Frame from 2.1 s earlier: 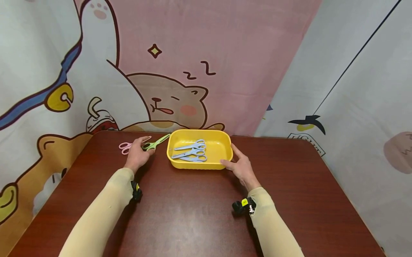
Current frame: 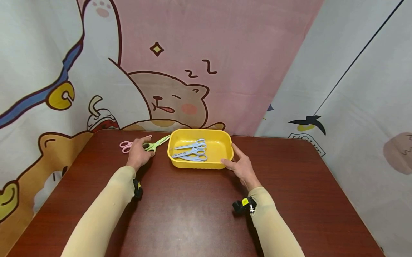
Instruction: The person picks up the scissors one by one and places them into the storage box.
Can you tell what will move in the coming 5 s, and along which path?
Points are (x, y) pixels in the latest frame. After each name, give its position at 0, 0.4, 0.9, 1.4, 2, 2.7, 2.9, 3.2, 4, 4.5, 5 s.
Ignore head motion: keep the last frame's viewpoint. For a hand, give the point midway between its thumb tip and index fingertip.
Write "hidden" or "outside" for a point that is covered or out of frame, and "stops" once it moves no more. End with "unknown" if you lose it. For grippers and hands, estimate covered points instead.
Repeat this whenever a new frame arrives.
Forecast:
light green scissors: (155, 144) (155, 145) (155, 145) (156, 147) (156, 148) (155, 149) (155, 151) (155, 152) (157, 155) (156, 154) (155, 151)
left hand: (156, 146) (156, 148) (157, 149) (157, 150) (156, 152) (156, 152) (156, 153) (156, 154) stops

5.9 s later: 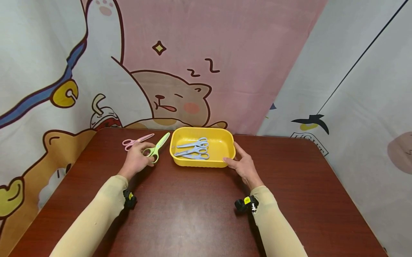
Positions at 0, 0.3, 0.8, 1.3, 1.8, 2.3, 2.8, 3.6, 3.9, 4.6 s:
light green scissors: (157, 148) (157, 146) (158, 145) (160, 144) (162, 143) (166, 142) (169, 142) (172, 141) (173, 140) (178, 137)
left hand: (158, 154) (158, 153) (160, 152) (161, 150) (164, 148) (167, 148) (170, 147) (174, 146) (175, 145) (180, 141)

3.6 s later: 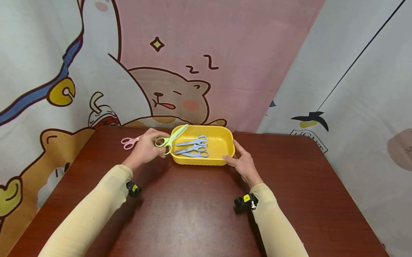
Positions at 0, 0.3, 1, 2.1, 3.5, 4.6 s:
light green scissors: (171, 139) (172, 138) (177, 135) (190, 132) (206, 129) (211, 134)
left hand: (173, 144) (174, 143) (180, 139) (190, 137) (205, 132) (210, 135)

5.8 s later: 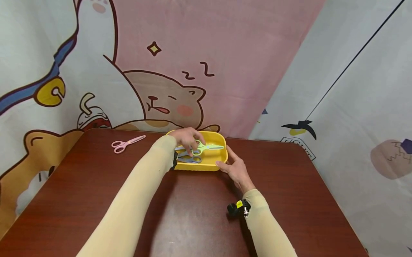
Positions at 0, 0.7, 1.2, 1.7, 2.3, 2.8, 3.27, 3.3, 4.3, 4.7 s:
light green scissors: (206, 148) (205, 154) (204, 157) (203, 158) stops
left hand: (205, 149) (204, 153) (203, 156) (203, 155) (205, 153) (205, 153) (202, 154) (202, 154) (195, 158) (194, 158)

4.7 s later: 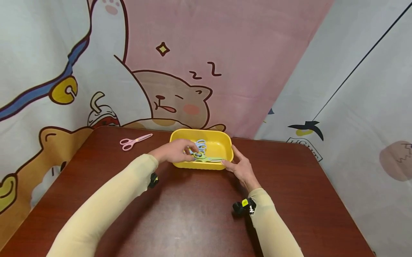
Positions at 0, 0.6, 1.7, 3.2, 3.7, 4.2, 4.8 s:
left hand: (200, 156) (192, 154) (176, 148) (159, 145) (153, 142) (146, 142) (139, 142)

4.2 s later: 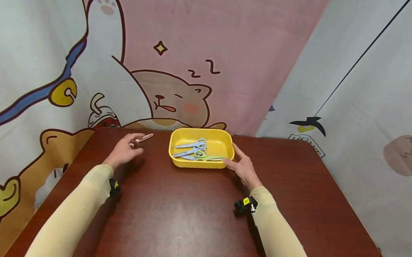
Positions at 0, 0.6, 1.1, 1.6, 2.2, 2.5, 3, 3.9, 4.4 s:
left hand: (147, 143) (139, 143) (134, 143) (133, 142) (134, 142) (134, 143) (135, 143) (135, 146) (134, 148)

